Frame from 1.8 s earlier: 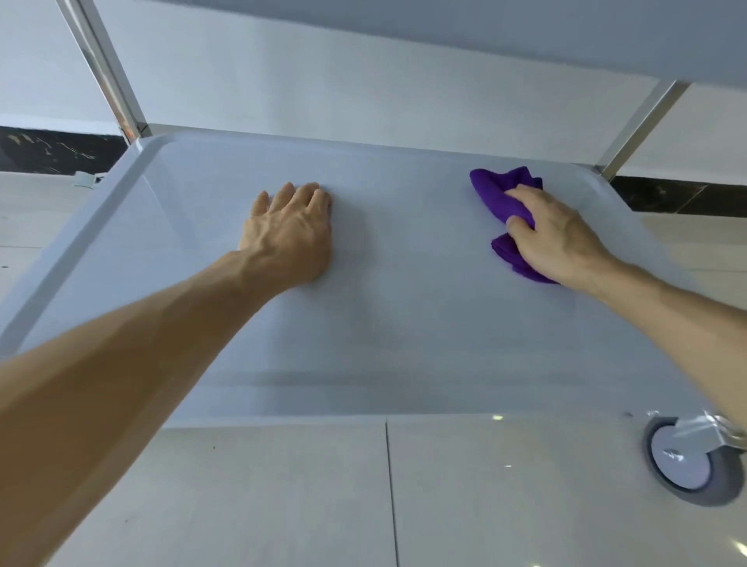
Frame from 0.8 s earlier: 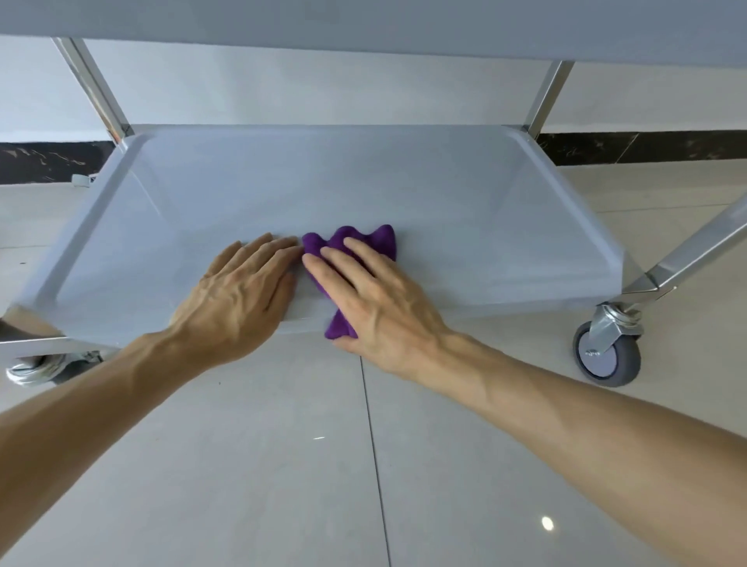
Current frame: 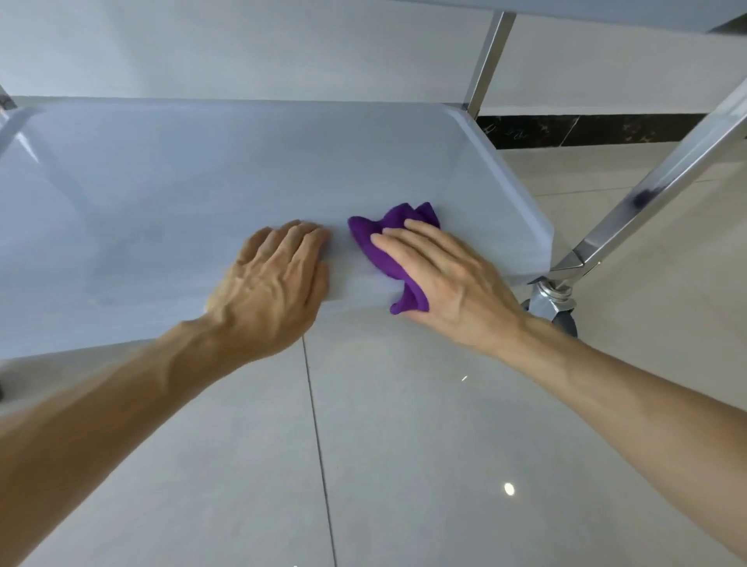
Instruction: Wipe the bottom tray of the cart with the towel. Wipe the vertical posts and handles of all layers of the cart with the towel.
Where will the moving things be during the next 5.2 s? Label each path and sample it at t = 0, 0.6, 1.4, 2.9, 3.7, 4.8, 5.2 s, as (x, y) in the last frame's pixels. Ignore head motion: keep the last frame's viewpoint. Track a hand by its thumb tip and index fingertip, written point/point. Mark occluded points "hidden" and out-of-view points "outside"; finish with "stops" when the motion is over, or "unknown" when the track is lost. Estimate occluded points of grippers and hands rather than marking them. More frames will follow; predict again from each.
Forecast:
purple towel: (399, 248) (428, 240) (330, 263) outside (232, 200) hidden outside
left hand: (318, 263)/(317, 233) (304, 249)/(315, 219) (370, 310)/(356, 242) outside outside/(238, 80) outside unknown
right hand: (404, 308)/(389, 234) (410, 312)/(412, 225) (436, 223)/(419, 211) (306, 233)/(289, 218) (253, 197)/(266, 161) unknown

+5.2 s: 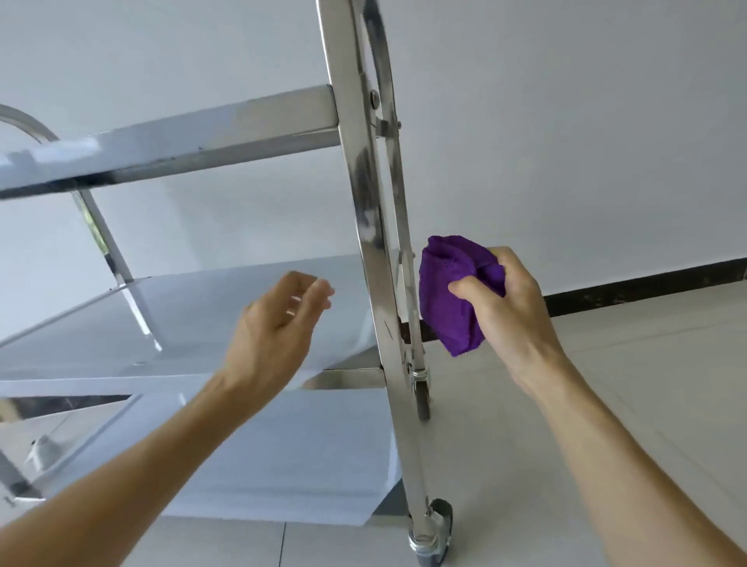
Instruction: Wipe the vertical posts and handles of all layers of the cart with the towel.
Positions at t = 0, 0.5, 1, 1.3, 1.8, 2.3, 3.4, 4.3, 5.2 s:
purple towel: (459, 292) (382, 263) (12, 143) hidden outside hidden outside outside outside
left hand: (321, 282)/(331, 300) (280, 274)/(324, 315) unknown
right hand: (452, 277)/(458, 266) (374, 251)/(388, 216) outside unknown

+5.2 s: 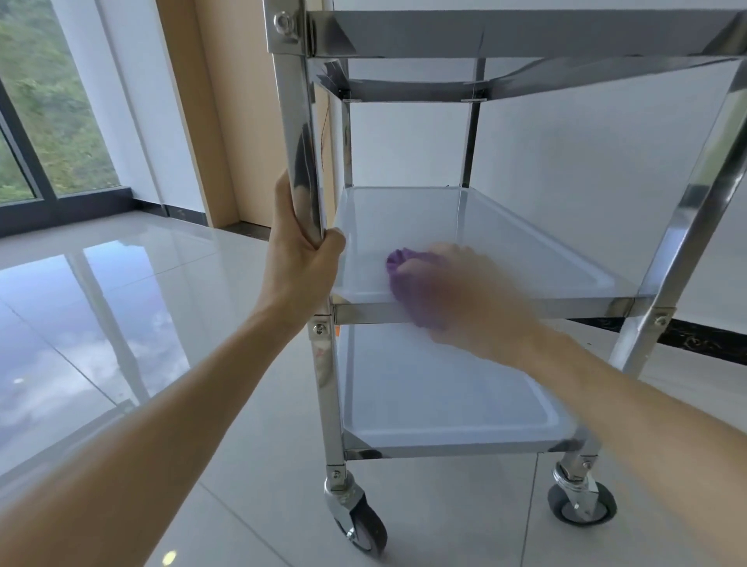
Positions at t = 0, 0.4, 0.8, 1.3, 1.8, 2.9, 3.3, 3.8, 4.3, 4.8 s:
purple towel: (418, 284) (465, 283) (467, 282) (467, 278) (618, 194) (713, 84) (643, 263) (652, 332) (618, 399) (627, 375)
right hand: (422, 307)/(411, 285) (477, 324)/(463, 297) (476, 302)/(457, 281) (468, 300)/(457, 279) (610, 222)/(588, 170) (667, 76)/outside (602, 276)/(655, 231) (611, 347)/(653, 298) (581, 401)/(631, 375) (589, 367)/(633, 347)

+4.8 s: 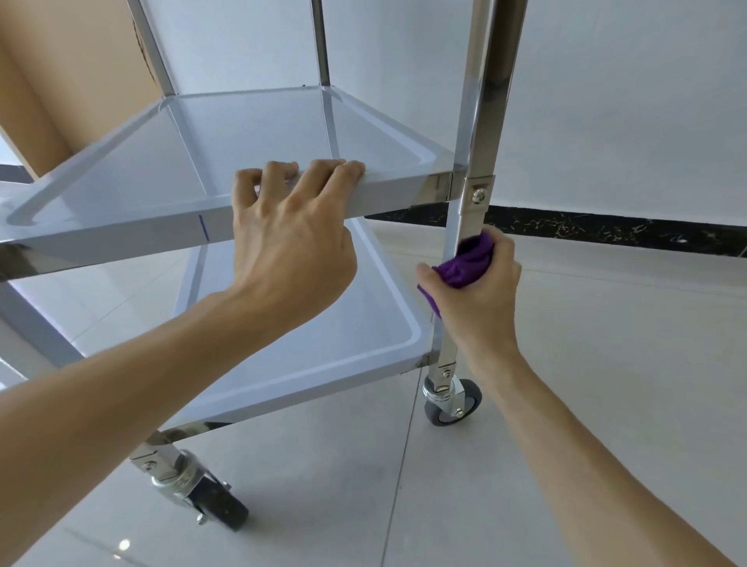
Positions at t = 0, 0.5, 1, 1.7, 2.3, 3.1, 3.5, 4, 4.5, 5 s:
purple towel: (461, 269) (451, 344) (213, 364) (78, 342) (115, 416) (197, 395) (348, 350) (288, 366) (356, 354) (316, 388)
left hand: (321, 221)/(350, 166) (310, 219)/(348, 150) outside outside outside (119, 398)/(104, 394) (137, 389)/(127, 382) (132, 390)/(126, 378) (115, 383)/(105, 372) (16, 351)/outside
right hand: (422, 269)/(465, 235) (423, 350)/(455, 312) (157, 390)/(215, 317) (11, 384)/(51, 338) (67, 457)/(100, 381) (182, 442)/(164, 384) (342, 400)/(331, 341) (296, 408)/(263, 352) (370, 381)/(334, 343) (325, 419)/(275, 379)

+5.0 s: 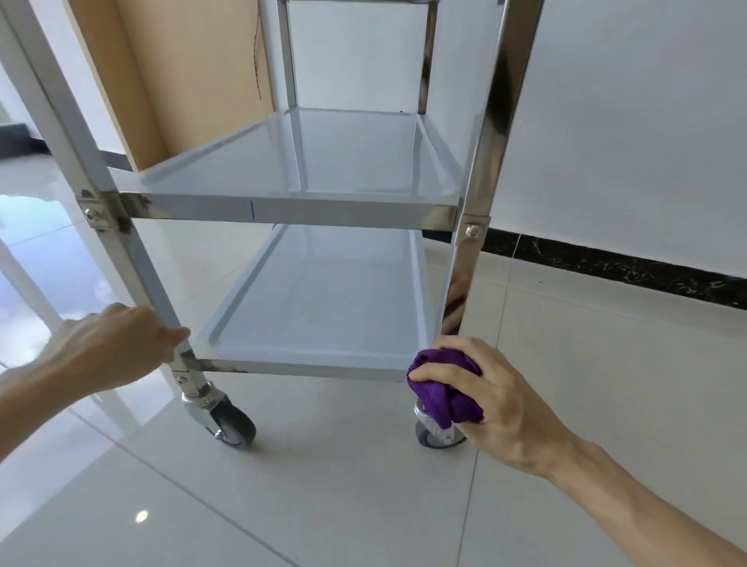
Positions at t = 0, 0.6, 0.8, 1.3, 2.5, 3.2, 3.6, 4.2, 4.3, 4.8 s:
purple towel: (446, 386) (548, 150) (512, 195) (377, 229) (323, 265) (400, 268) outside outside outside outside
three-tier steel cart: (327, 158) (300, 146) (293, 150) (269, 163) (309, 160) (411, 151) (400, 114) stops
left hand: (200, 315)/(173, 353) outside/(469, 34) (498, 18)/(459, 40) outside/(192, 74) outside outside/(72, 62) outside outside outside outside
right hand: (446, 415)/(415, 371) (533, 173)/(518, 121) (485, 197)/(504, 152) (364, 170)/(386, 210) (304, 190)/(302, 217) (390, 183)/(379, 224) unknown

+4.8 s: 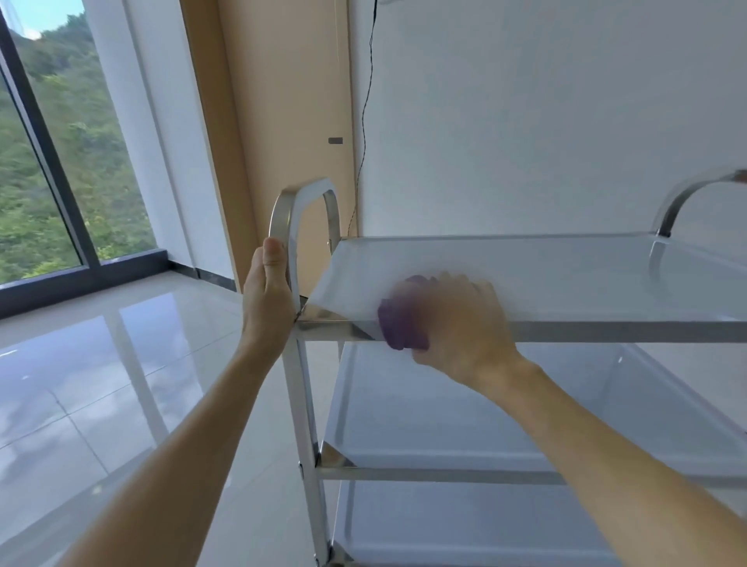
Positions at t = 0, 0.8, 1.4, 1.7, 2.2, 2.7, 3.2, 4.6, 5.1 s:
purple towel: (406, 316) (527, 314) (470, 321) (553, 330) (480, 323) (611, 333) (719, 357) outside outside
left hand: (268, 234)/(291, 264) (267, 237)/(288, 266) (401, 280)/(409, 271) (401, 298)/(409, 299) (396, 296)/(404, 297) (420, 274)/(431, 279) (486, 307)/(500, 311) (743, 345)/(740, 336) (744, 340)/(735, 334)
right hand: (418, 346)/(408, 291) (530, 346)/(520, 290) (479, 346)/(470, 299) (558, 363)/(548, 305) (492, 357)/(480, 302) (613, 354)/(608, 313) (724, 396)/(714, 327) outside outside

